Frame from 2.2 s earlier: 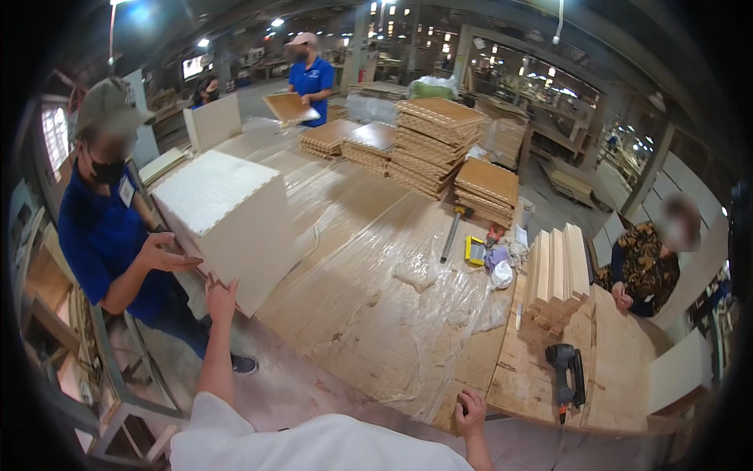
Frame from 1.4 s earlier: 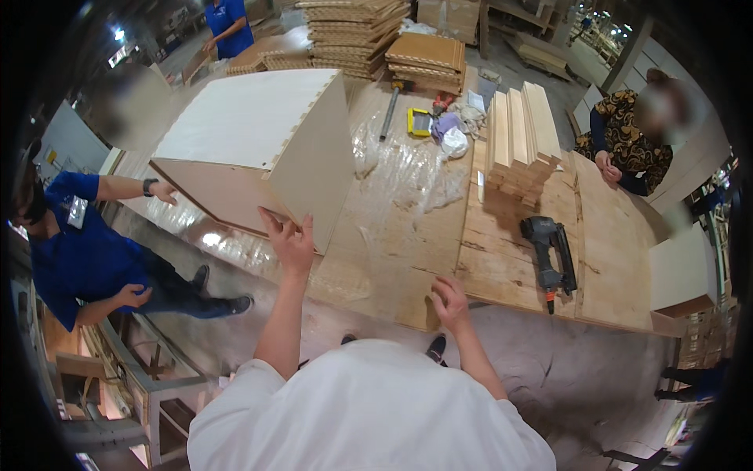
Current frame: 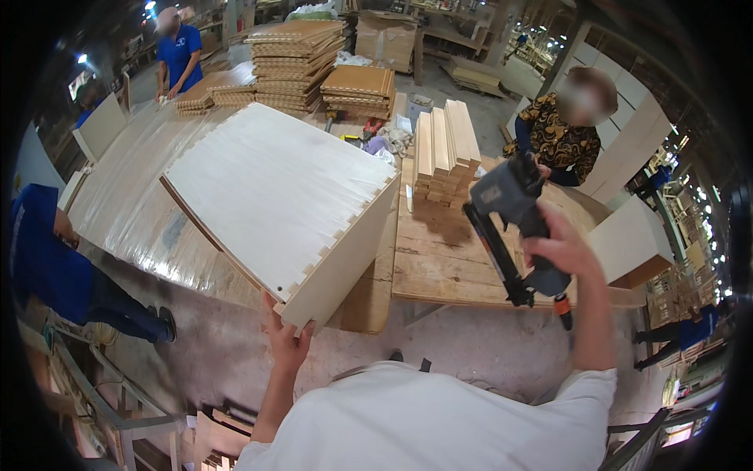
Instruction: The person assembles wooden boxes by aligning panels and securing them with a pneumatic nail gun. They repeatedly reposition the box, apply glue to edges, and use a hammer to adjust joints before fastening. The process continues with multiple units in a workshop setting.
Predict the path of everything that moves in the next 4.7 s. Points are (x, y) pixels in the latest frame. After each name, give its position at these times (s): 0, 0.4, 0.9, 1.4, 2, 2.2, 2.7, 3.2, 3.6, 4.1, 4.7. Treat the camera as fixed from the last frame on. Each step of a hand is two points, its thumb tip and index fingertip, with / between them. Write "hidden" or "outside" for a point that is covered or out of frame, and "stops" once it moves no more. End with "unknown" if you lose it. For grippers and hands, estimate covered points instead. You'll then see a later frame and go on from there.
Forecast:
white dovetailed wooden drawer box: (286, 212) (270, 215) (261, 223) (273, 222) (273, 216) (274, 219) (263, 227) (259, 231) (256, 235) (239, 249) (237, 241)
gray pneumatic nail gun: (518, 230) (481, 177) (456, 160) (465, 137) (453, 147) (457, 149) (437, 164) (426, 167) (410, 175) (352, 205) (428, 234)
right hand: (525, 245)/(518, 215) (483, 166)/(469, 155) (448, 153)/(441, 148) (460, 113)/(454, 116) (447, 131)/(445, 135) (451, 137)/(447, 138) (434, 149)/(429, 153) (422, 155)/(418, 161) (402, 168)/(406, 165) (355, 213)/(356, 212) (442, 250)/(428, 225)

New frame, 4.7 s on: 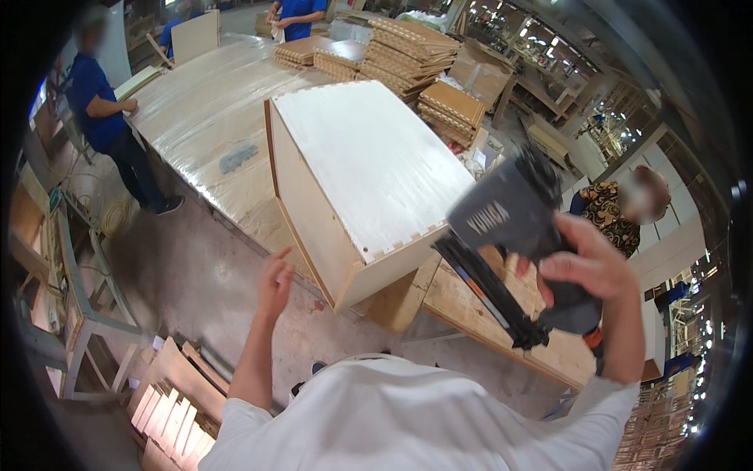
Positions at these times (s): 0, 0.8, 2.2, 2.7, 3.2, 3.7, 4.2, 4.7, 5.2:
white dovetailed wooden drawer box: (362, 188) (337, 193) (395, 195) (409, 198) (353, 201) (382, 206) (386, 212) stops
gray pneumatic nail gun: (524, 253) (479, 305) (509, 306) (509, 304) (510, 303) (509, 302) (576, 265) (570, 236) (566, 234)
left hand: (291, 267)/(292, 270) (209, 166)/(217, 162) (438, 302)/(434, 302) (305, 289)/(290, 272) (308, 293)/(293, 262) (370, 306)/(369, 295) (364, 312)/(362, 299) (374, 312)/(370, 298) (374, 312)/(371, 299)
right hand: (541, 266)/(527, 246) (485, 332)/(487, 307) (509, 299)/(513, 299) (510, 296)/(514, 296) (509, 294)/(511, 292) (509, 296)/(511, 294) (584, 259)/(577, 251) (582, 223)/(573, 230) (571, 226)/(565, 226)

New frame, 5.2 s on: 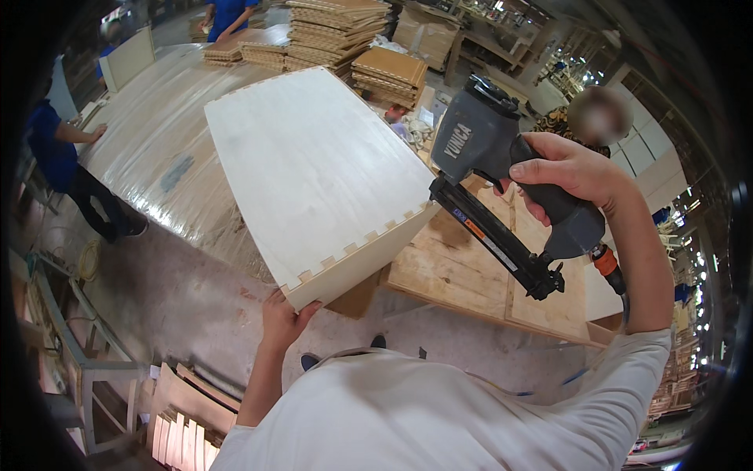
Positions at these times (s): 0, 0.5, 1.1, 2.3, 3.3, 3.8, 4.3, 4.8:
white dovetailed wooden drawer box: (320, 191) (317, 187) (322, 189) (286, 201) (286, 201) (259, 196) (252, 180) (215, 159)
gray pneumatic nail gun: (508, 184) (469, 187) (519, 249) (469, 270) (464, 271) (455, 271) (461, 276) (461, 270)
left hand: (320, 303)/(314, 290) (322, 302)/(315, 290) (297, 304)/(284, 299) (449, 301)/(443, 288) (440, 307)/(435, 300) (368, 276)/(372, 269) (360, 259)/(358, 244) (264, 222)/(233, 228)
right hand: (511, 173)/(507, 174) (486, 184)/(475, 185) (546, 239)/(529, 226) (478, 262)/(471, 266) stops

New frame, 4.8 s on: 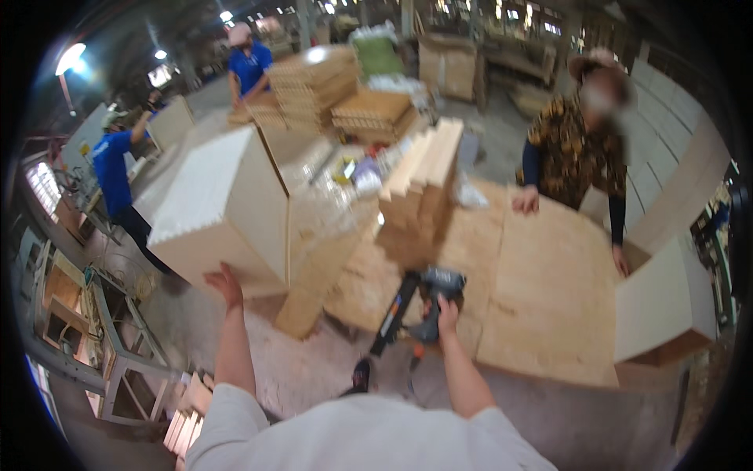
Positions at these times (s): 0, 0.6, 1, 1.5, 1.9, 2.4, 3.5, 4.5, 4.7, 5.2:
gray pneumatic nail gun: (424, 304) (433, 291) (437, 299) (435, 303) (434, 302) (433, 300) (432, 292) (424, 291) stops
silver strip of nails: hidden hidden hidden hidden hidden hidden (421, 281) (408, 270) (409, 271) (404, 276)
left hand: (224, 257)/(204, 261) (325, 239)/(325, 240) (352, 186)/(350, 186) (345, 174)/(341, 175) (347, 176)/(342, 171) (342, 174)/(337, 173) (416, 282)/(420, 273) (409, 272)/(402, 272) (413, 272)/(404, 268) (405, 265)/(395, 267)
right hand: (440, 292)/(433, 294) (457, 278)/(446, 285) (462, 289)/(449, 295) (457, 295)/(452, 297) (456, 295)/(450, 297) (455, 293)/(449, 295) (450, 279)/(444, 283) (446, 278)/(442, 283) stops

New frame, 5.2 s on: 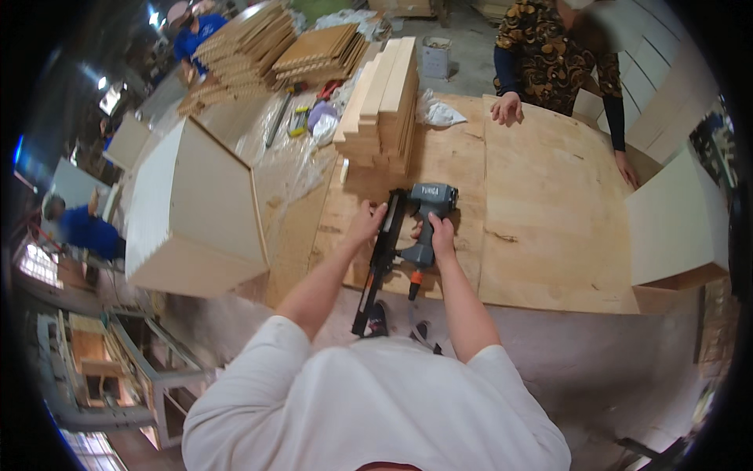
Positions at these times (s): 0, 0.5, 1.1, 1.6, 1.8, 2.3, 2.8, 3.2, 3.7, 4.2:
white dovetailed wooden drawer box: (192, 212) (192, 212) (192, 212) (192, 212) (192, 212) (256, 179) (233, 190) (246, 194) stops
gray pneumatic nail gun: (413, 232) (406, 220) (419, 238) (448, 222) (440, 217) (157, 239) (99, 266) (109, 283) (101, 278) (112, 277)
silver strip of nails: (389, 217) (363, 248) (381, 248) hidden hidden hidden hidden hidden hidden hidden
left hand: (387, 205)/(379, 208) (316, 259)/(331, 248) (339, 240)/(348, 235) (316, 244)/(319, 239) (210, 278)/(211, 276) (208, 277)/(212, 272) (119, 208)/(119, 191) (156, 191)/(160, 172) (157, 189)/(164, 178) (156, 192)/(163, 183)
right hand: (433, 210)/(428, 217) (438, 190)/(428, 200) (440, 217)/(430, 227) (471, 222)/(462, 215) (466, 224)/(460, 197) (140, 258)/(158, 208) (84, 280)/(95, 244) (103, 294)/(110, 275) (93, 289)/(100, 272) (105, 292)/(116, 270)

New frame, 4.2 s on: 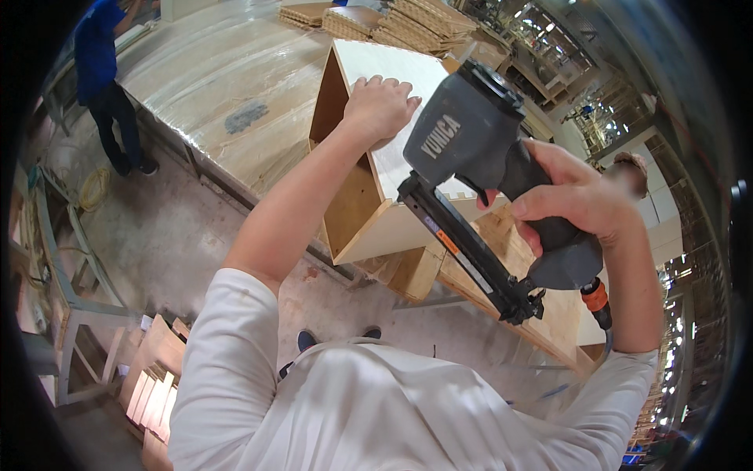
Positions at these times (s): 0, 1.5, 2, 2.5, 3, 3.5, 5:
white dovetailed wooden drawer box: (392, 159) (396, 147) (407, 147) (402, 154) (399, 155) (398, 157) (381, 148)
gray pneumatic nail gun: (492, 186) (473, 177) (442, 204) (562, 186) (539, 205) (532, 200) (517, 252)
left hand: (415, 100)/(401, 93) (391, 90)/(397, 85) (389, 92)/(396, 90) (385, 90)/(393, 92) (383, 90)/(392, 90) (381, 91)/(391, 91) (359, 91)/(365, 77)
right hand: (520, 213)/(494, 183) (475, 243)/(484, 163) (466, 251)/(465, 178) (577, 200)/(566, 172) (559, 206)/(544, 192) (548, 206)/(536, 191) (516, 252)/(521, 248)

